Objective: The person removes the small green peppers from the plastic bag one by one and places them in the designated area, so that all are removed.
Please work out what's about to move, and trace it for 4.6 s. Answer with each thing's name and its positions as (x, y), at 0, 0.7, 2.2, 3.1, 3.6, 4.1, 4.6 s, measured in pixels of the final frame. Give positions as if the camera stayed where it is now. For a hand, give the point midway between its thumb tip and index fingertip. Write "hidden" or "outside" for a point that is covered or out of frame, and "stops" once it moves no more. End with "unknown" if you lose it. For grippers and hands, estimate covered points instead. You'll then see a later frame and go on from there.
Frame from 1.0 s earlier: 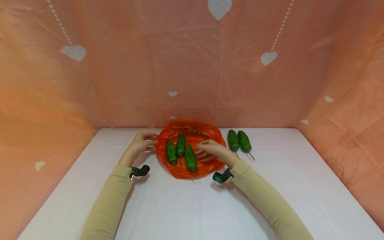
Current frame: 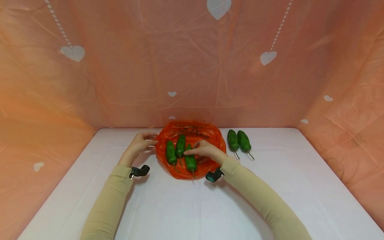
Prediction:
small green pepper: (190, 159) (190, 159) (198, 159) (205, 144) (218, 140) (232, 134) (240, 131)
right hand: (188, 153) (186, 155) (192, 151) (201, 137) (213, 134) (229, 127) (236, 125)

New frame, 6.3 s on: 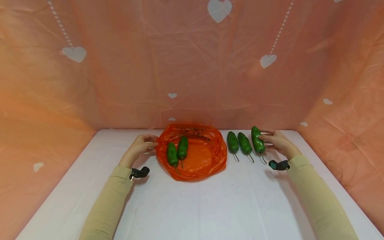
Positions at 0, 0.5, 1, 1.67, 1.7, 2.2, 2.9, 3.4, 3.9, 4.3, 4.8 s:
right hand: (255, 133) (255, 137) (254, 138) (253, 139) (253, 139) (255, 139) (257, 129) (253, 125) (241, 123) (232, 122) (221, 124)

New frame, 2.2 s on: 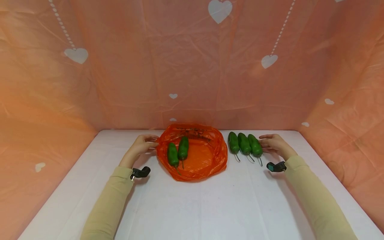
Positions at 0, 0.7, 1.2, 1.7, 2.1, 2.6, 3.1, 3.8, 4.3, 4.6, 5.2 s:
right hand: (256, 140) (258, 130) (254, 125) (241, 123) (233, 123) (222, 125) (211, 130) (196, 137) (193, 137) (190, 140) (188, 142)

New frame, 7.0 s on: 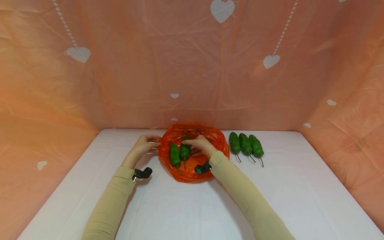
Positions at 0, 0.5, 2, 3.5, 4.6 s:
small green pepper: (185, 149) (185, 149) (192, 143) (210, 133) (239, 132)
right hand: (183, 144) (183, 144) (187, 141) (207, 129) (238, 129)

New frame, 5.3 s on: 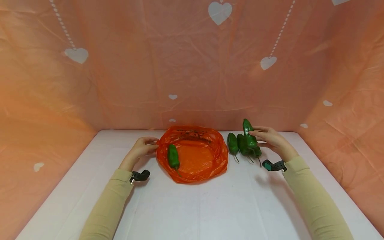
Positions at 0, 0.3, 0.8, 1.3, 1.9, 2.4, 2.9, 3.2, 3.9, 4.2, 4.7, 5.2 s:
small green pepper: (250, 134) (255, 135) (262, 137) (265, 140) (265, 143) (265, 146) (262, 148) stops
right hand: (247, 130) (253, 131) (261, 133) (263, 137) (263, 138) (264, 142) (262, 143) (262, 142) (267, 137) (268, 133) (261, 128) (244, 126)

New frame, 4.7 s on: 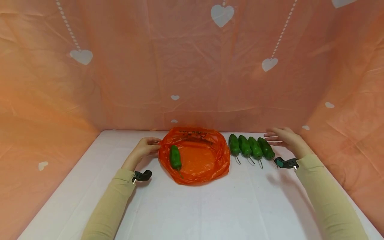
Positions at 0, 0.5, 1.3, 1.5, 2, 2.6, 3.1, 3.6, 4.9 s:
right hand: (263, 129) (246, 127) (225, 127) (219, 129) (208, 134) (193, 140) (184, 146) (178, 151) (172, 155)

